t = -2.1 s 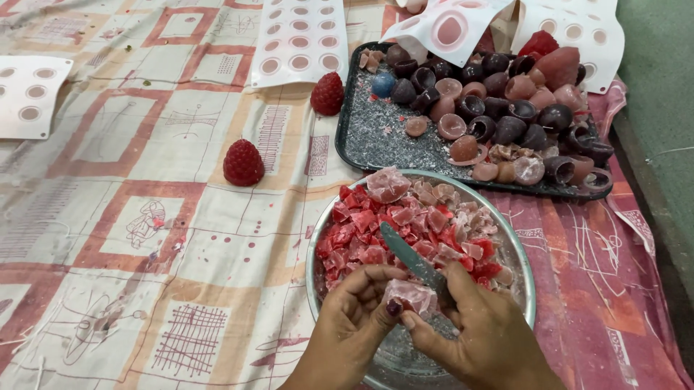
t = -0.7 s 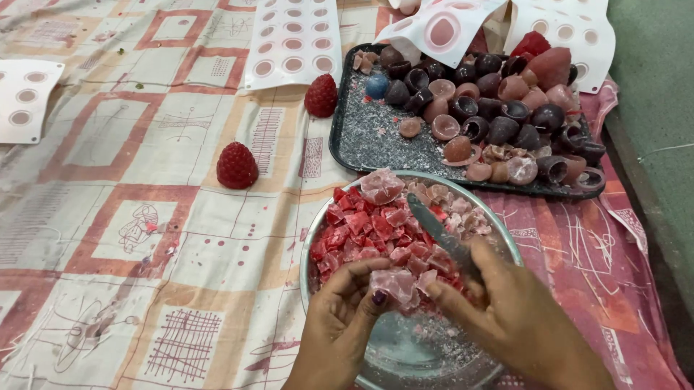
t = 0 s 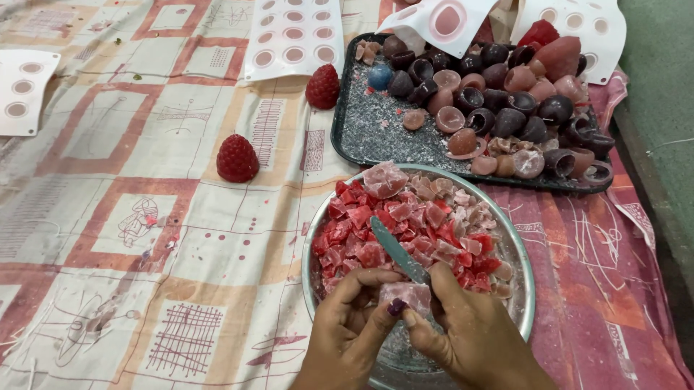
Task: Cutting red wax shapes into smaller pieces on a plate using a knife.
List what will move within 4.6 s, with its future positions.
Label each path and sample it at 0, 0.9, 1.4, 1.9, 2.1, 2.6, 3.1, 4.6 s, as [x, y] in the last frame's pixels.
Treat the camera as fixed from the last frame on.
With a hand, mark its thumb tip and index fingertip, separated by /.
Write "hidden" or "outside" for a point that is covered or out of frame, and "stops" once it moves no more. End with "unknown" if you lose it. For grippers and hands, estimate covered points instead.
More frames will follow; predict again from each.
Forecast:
small kitchen knife: [415, 269] [396, 277] [399, 282] [405, 278] [441, 255] [415, 267] [401, 274] [398, 268]
pale pink wax chunk: [404, 297] [396, 294] [402, 297] [389, 282] [387, 278] [403, 293] [396, 299] [400, 288]
left hand: [395, 305]/[397, 280] [383, 305]/[379, 280] [389, 305]/[388, 287] [385, 293]/[383, 268] [380, 284]/[382, 258] [390, 297]/[399, 270] [384, 306]/[392, 284] [392, 303]/[401, 283]
right hand: [409, 316]/[426, 276] [398, 316]/[415, 289] [408, 318]/[409, 295] [414, 300]/[416, 304] [462, 255]/[462, 303] [401, 317]/[419, 272] [391, 323]/[417, 274] [398, 308]/[417, 283]

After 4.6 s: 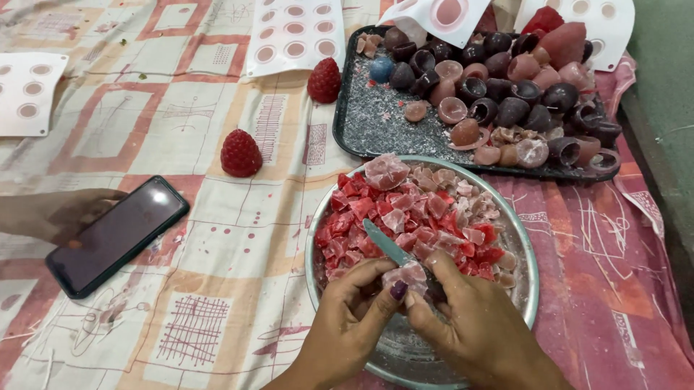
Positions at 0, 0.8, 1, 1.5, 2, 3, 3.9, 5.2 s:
small kitchen knife: [403, 259] [402, 262] [404, 266] [397, 314] [434, 269] [448, 252] [403, 263] [399, 262]
pale pink wax chunk: [406, 278] [404, 280] [407, 284] [395, 273] [379, 258] [367, 242] [395, 281] [381, 253]
left hand: [398, 293]/[406, 274] [395, 295]/[403, 276] [402, 298]/[411, 280] [394, 284]/[399, 255] [384, 270]/[383, 237] [358, 254]/[365, 220] [393, 290]/[394, 269] [365, 262]/[372, 244]
right hand: [404, 298]/[423, 273] [407, 306]/[413, 270] [413, 309]/[414, 285] [408, 324]/[414, 295] [424, 300]/[443, 288] [437, 301]/[448, 245] [394, 306]/[417, 258] [413, 291]/[407, 259]

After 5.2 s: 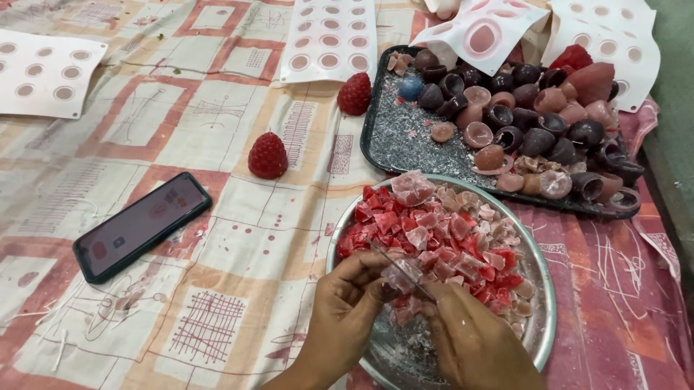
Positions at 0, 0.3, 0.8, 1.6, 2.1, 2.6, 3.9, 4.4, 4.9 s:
small kitchen knife: [416, 285] [408, 293] [395, 290] [405, 291] [439, 265] [450, 277] [437, 274] [438, 276] [456, 317]
pale pink wax chunk: [401, 275] [401, 281] [395, 285] [400, 289] [399, 281] [419, 289] [411, 287] [424, 297] [399, 339]
left hand: [385, 283]/[392, 265] [404, 299]/[405, 263] [403, 300]/[395, 270] [403, 307]/[398, 279] [401, 296]/[402, 260] [412, 301]/[408, 242] [396, 279]/[410, 269] [409, 291]/[417, 279] [397, 359]/[388, 335]
right hand: [429, 315]/[425, 282] [431, 312]/[430, 292] [429, 310]/[423, 295] [425, 322]/[426, 293] [446, 310]/[431, 304] [431, 305]/[423, 276] [417, 314]/[447, 266] [432, 326]/[455, 273] [495, 359]/[473, 314]

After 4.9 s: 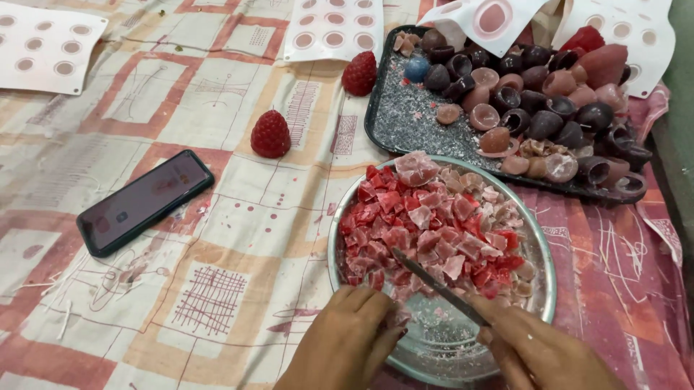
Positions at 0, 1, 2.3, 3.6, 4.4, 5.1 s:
small kitchen knife: [455, 300] [427, 325] [392, 304] [427, 327] [451, 329] [440, 324]
pale pink wax chunk: [397, 319] [390, 315] [384, 317] [381, 316] [390, 306] [387, 308]
left hand: [395, 339]/[386, 315] [398, 329]/[377, 284] [388, 329]/[368, 324] [385, 332]/[368, 329] [395, 326]/[376, 318] [386, 324]/[374, 315]
right hand: [492, 342]/[472, 298] outside/[450, 332] [416, 298]/[426, 303] [483, 389]/[446, 334] [489, 388]/[472, 326] [410, 306]/[407, 302]

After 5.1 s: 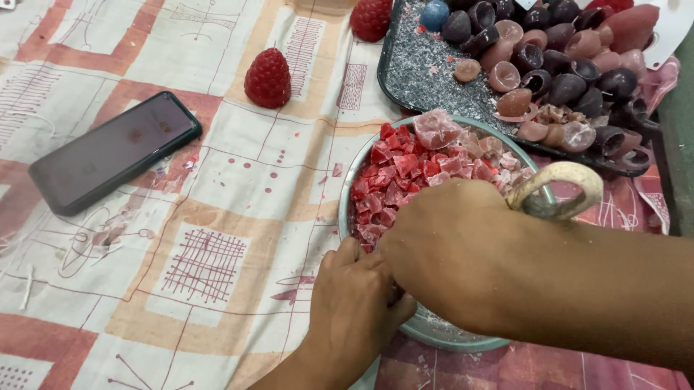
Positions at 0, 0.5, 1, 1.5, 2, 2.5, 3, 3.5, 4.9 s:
small kitchen knife: [453, 295] [444, 291] [471, 284] [468, 298] [467, 280] [443, 288] [455, 298] [462, 298] [453, 282]
pale pink wax chunk: [411, 281] [408, 282] [426, 280] [418, 284] [416, 280] [410, 282] [416, 283] [418, 279] [409, 271]
left hand: [409, 297]/[398, 288] [414, 298]/[394, 289] [432, 302]/[410, 292] [433, 300]/[408, 289] [424, 296]/[410, 286] [427, 301]/[403, 286] [419, 298]/[401, 276] [423, 296]/[407, 276] [418, 283]/[397, 258]
right hand: [450, 284]/[445, 279] [499, 351]/[468, 302] [499, 319]/[476, 273] [512, 359]/[479, 285] [518, 278]/[463, 271] [482, 321]/[453, 284] [484, 335]/[469, 293] [491, 329]/[465, 287] [504, 343]/[476, 265]

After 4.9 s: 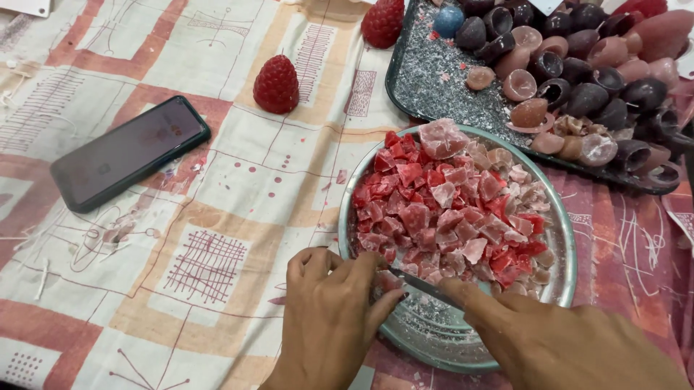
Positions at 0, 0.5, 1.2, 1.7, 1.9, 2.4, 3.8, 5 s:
small kitchen knife: [439, 294] [436, 295] [404, 278] [459, 303] [453, 300] [447, 285] [436, 282] [496, 254]
pale pink wax chunk: [387, 281] [392, 283] [385, 281] [395, 279] [398, 282] [396, 275] [399, 267] hidden
left hand: [397, 293]/[376, 266] [399, 294]/[386, 285] [400, 287]/[377, 274] [403, 294]/[379, 287] [403, 295]/[383, 288] [400, 295]/[388, 286] [401, 285]/[384, 284] [405, 281]/[399, 268]
right hand: [487, 362]/[465, 276] [470, 382]/[452, 281] [471, 323]/[426, 270] [509, 345]/[474, 294] [511, 332]/[468, 291] [488, 309]/[470, 294] [565, 314]/[538, 294] [515, 289]/[492, 250]

